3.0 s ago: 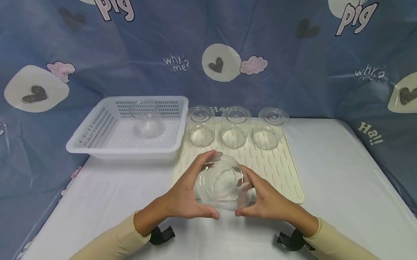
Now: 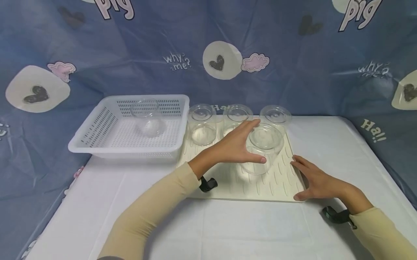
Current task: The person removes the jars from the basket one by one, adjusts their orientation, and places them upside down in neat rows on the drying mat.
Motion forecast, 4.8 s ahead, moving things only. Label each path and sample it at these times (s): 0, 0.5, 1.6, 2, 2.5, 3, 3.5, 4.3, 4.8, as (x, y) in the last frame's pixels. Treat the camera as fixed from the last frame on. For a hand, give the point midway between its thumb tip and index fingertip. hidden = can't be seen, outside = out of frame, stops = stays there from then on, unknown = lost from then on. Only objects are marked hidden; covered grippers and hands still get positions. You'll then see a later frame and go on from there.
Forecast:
clear plastic jar: (262, 148) (267, 156) stops
left hand: (258, 139) (264, 146) (264, 149) (263, 147) (216, 140) (166, 101) (129, 91) (136, 106) (140, 110)

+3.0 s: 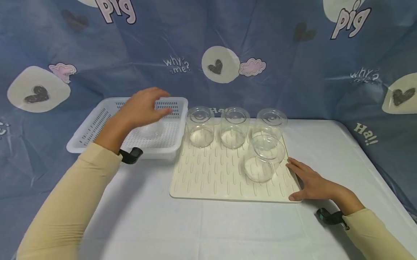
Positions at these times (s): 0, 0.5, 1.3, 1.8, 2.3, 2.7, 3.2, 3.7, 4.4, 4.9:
clear plastic jar: (148, 125) (148, 125) (148, 125) (149, 120) (146, 120) (140, 112) (139, 101) (137, 99) (155, 124) (170, 140)
left hand: (166, 102) (130, 92) (135, 107) (140, 111) (137, 111) (132, 99) (130, 90) (125, 90) (148, 115) (165, 131)

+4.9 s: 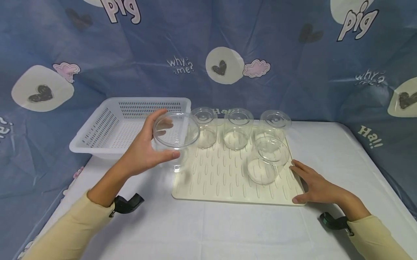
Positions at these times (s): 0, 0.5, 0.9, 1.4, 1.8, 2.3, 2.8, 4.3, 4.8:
clear plastic jar: (177, 142) (192, 161) (194, 164) (197, 166) (201, 167) (203, 170) (208, 172) (210, 169) (210, 168)
left hand: (169, 131) (188, 152) (194, 156) (199, 160) (206, 162) (209, 166) (212, 170) (188, 169) (188, 166)
right hand: (286, 184) (287, 183) (289, 183) (319, 160) (300, 156) (223, 169) (212, 174) (224, 169) (224, 167)

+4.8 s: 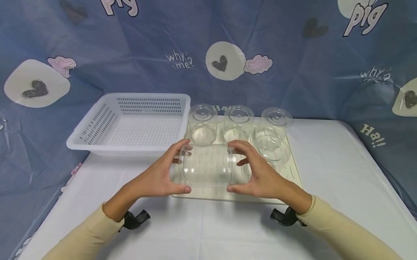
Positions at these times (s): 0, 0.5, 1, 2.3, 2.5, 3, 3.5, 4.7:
clear plastic jar: (209, 167) (209, 163) (208, 155) (199, 156) (200, 156) (200, 156) (201, 155) hidden
left hand: (187, 165) (191, 155) (202, 147) (196, 148) stops
right hand: (224, 167) (222, 169) (211, 168) (243, 180) (274, 180) (301, 172) (287, 181) (286, 184)

